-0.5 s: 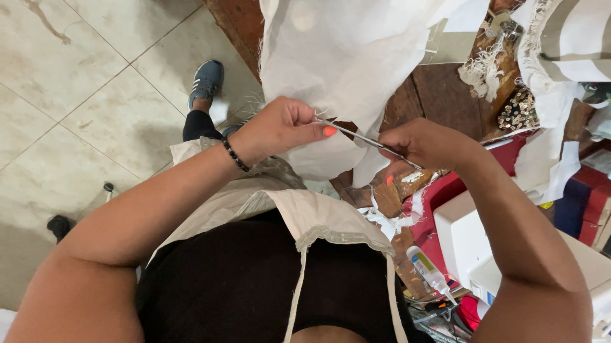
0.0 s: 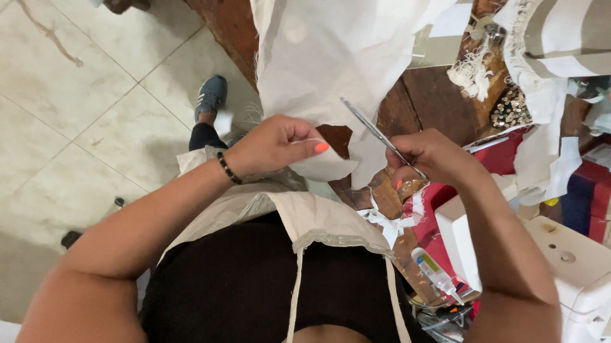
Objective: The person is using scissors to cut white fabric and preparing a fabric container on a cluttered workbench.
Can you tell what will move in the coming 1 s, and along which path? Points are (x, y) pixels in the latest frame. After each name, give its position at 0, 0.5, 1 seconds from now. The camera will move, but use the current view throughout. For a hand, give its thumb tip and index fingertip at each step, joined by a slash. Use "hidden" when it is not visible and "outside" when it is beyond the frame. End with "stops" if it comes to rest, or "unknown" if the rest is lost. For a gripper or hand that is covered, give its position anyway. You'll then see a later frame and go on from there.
metal scissors: (384, 139) (390, 112) outside
large white fabric sheet: (334, 57) (358, 22) outside
small curved white fabric piece: (323, 165) (311, 186) outside
left hand: (323, 145)/(321, 153) (296, 164)/(302, 161) outside
right hand: (386, 187)/(393, 166) (370, 125)/(376, 120) outside

